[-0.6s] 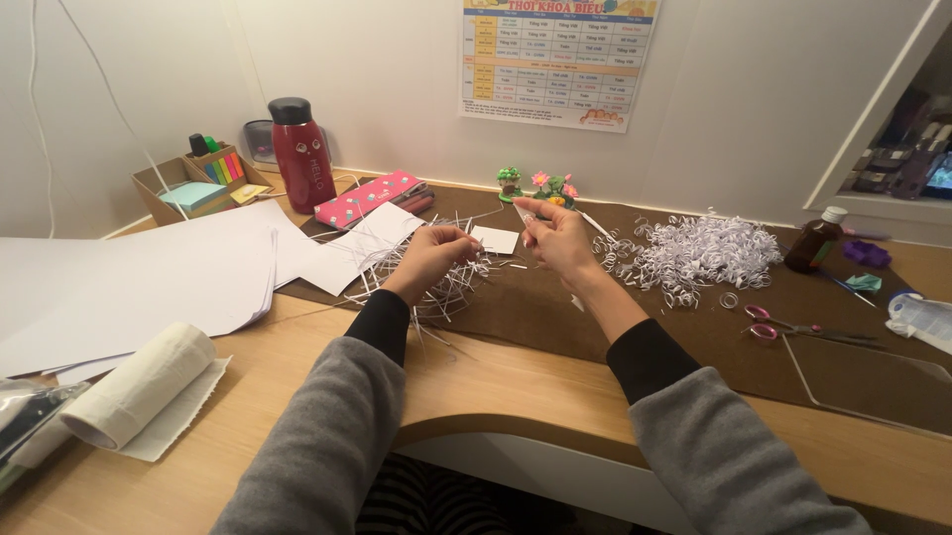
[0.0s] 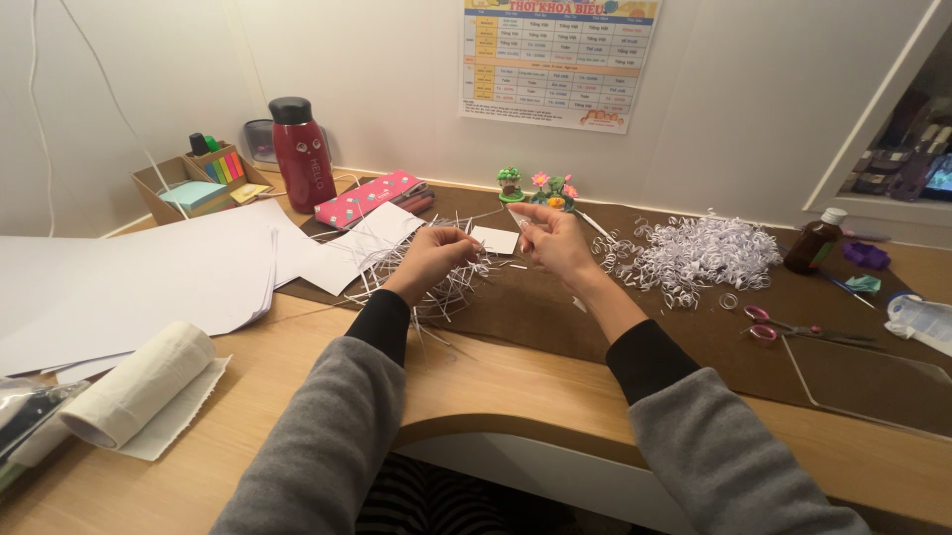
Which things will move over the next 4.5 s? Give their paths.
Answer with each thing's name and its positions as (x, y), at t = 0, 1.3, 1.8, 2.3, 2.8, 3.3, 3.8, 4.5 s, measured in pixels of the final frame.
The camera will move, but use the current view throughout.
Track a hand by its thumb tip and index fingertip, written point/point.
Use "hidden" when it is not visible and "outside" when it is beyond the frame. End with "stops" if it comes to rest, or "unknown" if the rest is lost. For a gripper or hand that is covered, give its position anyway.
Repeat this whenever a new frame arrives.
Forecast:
thin white paper strip: (488, 217) (487, 243) (494, 246) (485, 247) (488, 250) (489, 252) (491, 255) hidden
small folded white paper piece: (518, 217) (513, 227) (516, 231) (496, 242) (498, 244) (498, 247) (501, 248) hidden
right hand: (524, 225)/(512, 204) (516, 232)/(509, 218) (518, 234)/(511, 222) (503, 248)/(490, 224) (505, 251)/(490, 229) (506, 253)/(487, 233) (510, 257)/(490, 236) (700, 268)/(727, 254)

